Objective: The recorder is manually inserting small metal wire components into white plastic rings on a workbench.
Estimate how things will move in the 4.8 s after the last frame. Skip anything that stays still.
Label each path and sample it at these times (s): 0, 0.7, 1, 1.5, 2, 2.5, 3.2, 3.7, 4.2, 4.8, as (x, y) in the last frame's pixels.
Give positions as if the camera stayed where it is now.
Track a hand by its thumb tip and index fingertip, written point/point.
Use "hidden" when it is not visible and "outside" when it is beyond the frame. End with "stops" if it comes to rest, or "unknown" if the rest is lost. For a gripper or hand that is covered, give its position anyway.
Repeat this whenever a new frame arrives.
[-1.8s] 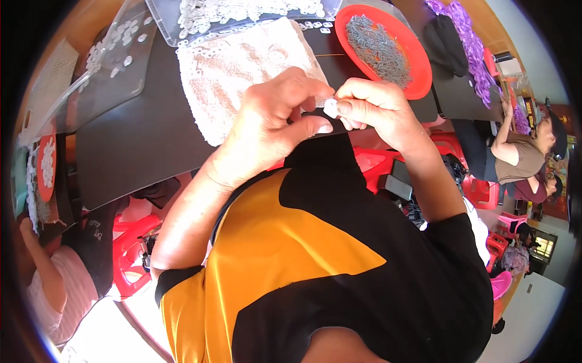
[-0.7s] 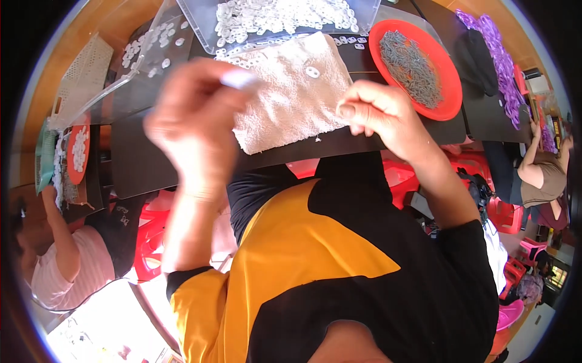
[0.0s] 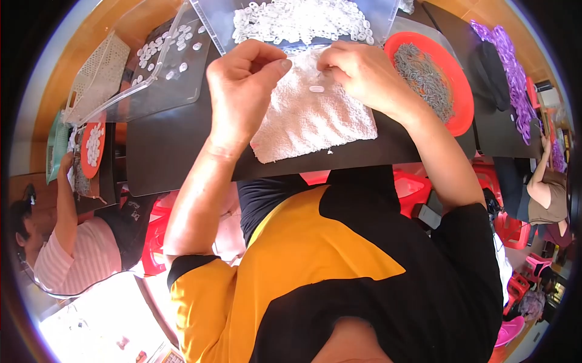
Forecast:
left hand: (281, 63)/(278, 60) (296, 54)/(303, 62) (293, 63)/(300, 76) (264, 67)/(272, 70) (365, 217)/(368, 214) (375, 199)/(380, 195) (394, 210)/(393, 202) (297, 60)/(295, 53) (280, 66)/(284, 59) (316, 42)/(312, 48)
right hand: (333, 72)/(328, 71) (318, 55)/(313, 51) (314, 67)/(314, 62) (314, 46)/(315, 47) (318, 38)/(318, 45) (312, 37)/(310, 42) (324, 54)/(328, 52) (333, 47)/(327, 43) (324, 57)/(324, 56) (326, 48)/(328, 47)

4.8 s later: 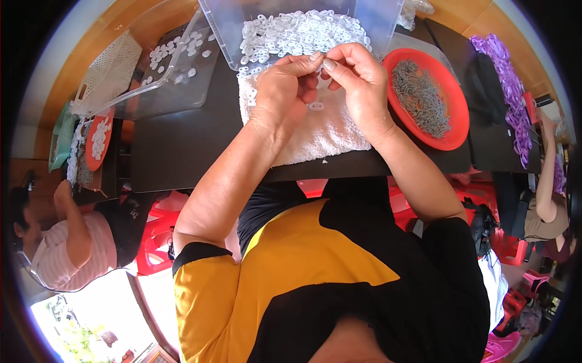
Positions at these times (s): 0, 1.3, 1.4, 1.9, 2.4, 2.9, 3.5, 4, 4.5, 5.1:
white oval plastic piece: (316, 106) (316, 106) (316, 106) (316, 106) (316, 106) (316, 106) (316, 106) (316, 106) (322, 94) (328, 67)
small white plastic ring: (320, 64) (310, 69) (310, 70) (311, 74) (307, 75) (309, 75) (311, 82) (311, 76) hidden hidden
left hand: (317, 55)/(312, 61) (307, 72)/(307, 71) (308, 73)/(308, 72) (310, 76)/(311, 75) (306, 77)/(305, 77) (307, 77)/(308, 78) (309, 84)/(308, 85) (309, 76)/(310, 81) (304, 70)/(306, 72) (314, 75)/(316, 78)
right hand: (325, 62)/(327, 61) (324, 73)/(323, 70) (324, 73)/(324, 69) (326, 76)/(325, 72) (325, 79)/(318, 71) (328, 82)/(321, 73) (322, 91)/(321, 83) (328, 80)/(320, 73) (323, 98)/(329, 93) (331, 66)/(329, 65)

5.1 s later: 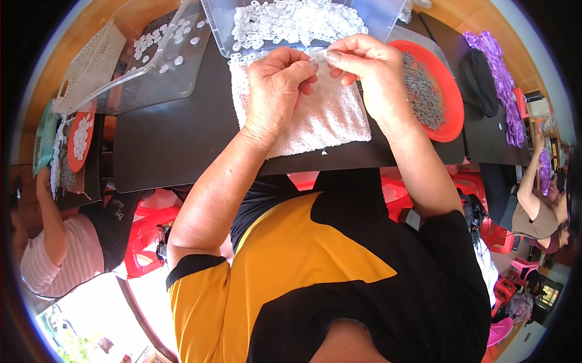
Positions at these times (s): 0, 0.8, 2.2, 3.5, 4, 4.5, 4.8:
white oval plastic piece: (329, 54) (327, 59) (327, 69) (321, 95) stops
left hand: (313, 63)/(314, 66) (324, 66)/(319, 61) (332, 80)/(328, 60) (313, 71)/(316, 56) (319, 68)/(319, 67) (313, 72)/(313, 73) (313, 74)/(311, 74)
right hand: (331, 54)/(330, 53) (339, 55)/(331, 52) (334, 65)/(329, 72) (338, 67)/(334, 57) (338, 71)/(334, 64) (332, 79)/(327, 71) (332, 79)/(327, 72)

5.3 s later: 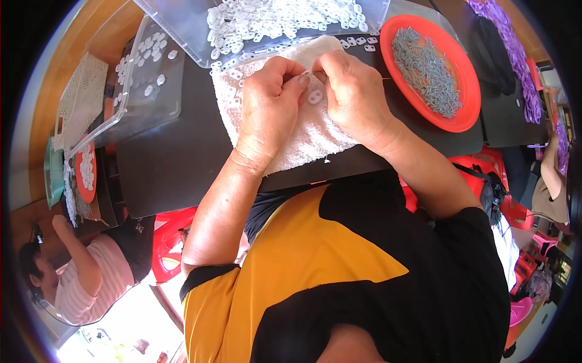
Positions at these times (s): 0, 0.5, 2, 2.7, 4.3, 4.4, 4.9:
white oval plastic piece: (315, 97) (315, 97) (294, 44) (297, 53) (304, 72) (304, 72) (301, 78)
left hand: (304, 77)/(305, 77) (301, 74)/(302, 75) (282, 57)/(282, 58) (297, 61)/(292, 52) (317, 85)/(306, 64) (317, 83)/(305, 64) (319, 90)/(304, 73)
right hand: (321, 85)/(323, 74) (320, 81)/(318, 74) (305, 41)/(302, 46) (313, 44)/(307, 51) (315, 62)/(311, 76) (314, 62)/(311, 76) (311, 67)/(309, 82)

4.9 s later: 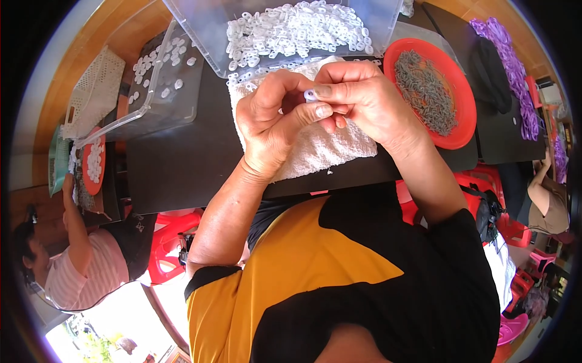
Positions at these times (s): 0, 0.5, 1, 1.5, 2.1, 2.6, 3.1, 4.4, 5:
white oval plastic piece: (311, 95) (314, 89) (309, 96) (310, 85) (105, 63) hidden hidden hidden hidden
small white plastic ring: hidden hidden hidden hidden hidden hidden (305, 74) hidden (294, 98)
left hand: (325, 106)/(314, 91) (326, 102)/(310, 84) (323, 106)/(311, 93) (324, 97)/(309, 79) (126, 52)/(113, 55) (242, 74)/(238, 67) (305, 83)/(305, 82) (296, 103)/(296, 100) (290, 102)/(296, 96)
right hand: (320, 86)/(317, 99) (321, 79)/(317, 91) (318, 88)/(313, 100) (323, 73)/(317, 86) (336, 62)/(338, 59) (308, 34)/(310, 34) (316, 90)/(317, 85) (450, 72)/(449, 67) (446, 72)/(446, 69)

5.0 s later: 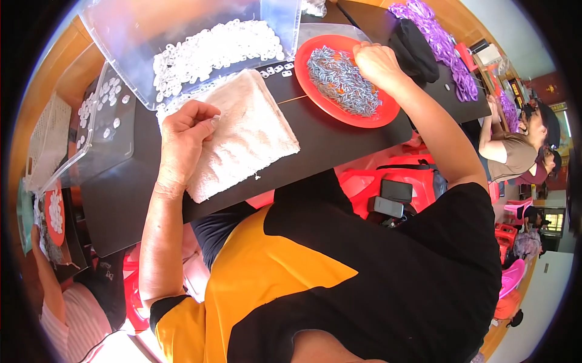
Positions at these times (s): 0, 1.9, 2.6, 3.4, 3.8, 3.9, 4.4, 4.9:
small white plastic ring: (216, 117) (212, 116) (213, 114) (206, 107) (204, 103) (198, 100) (178, 98) (188, 100)
left hand: (213, 122)/(218, 115) (209, 121)/(213, 109) (208, 121)/(216, 107) (207, 109)/(208, 103) (202, 105)/(202, 99) (196, 105)/(195, 97) (176, 101)/(177, 96) (187, 104)/(189, 98)
right hand: (365, 59)/(365, 57) (361, 58)/(362, 59) (349, 51)/(351, 47) (231, 97)/(229, 94) (211, 97)/(211, 94) (203, 95)/(205, 93) (206, 96)/(203, 95) (212, 104)/(209, 104)

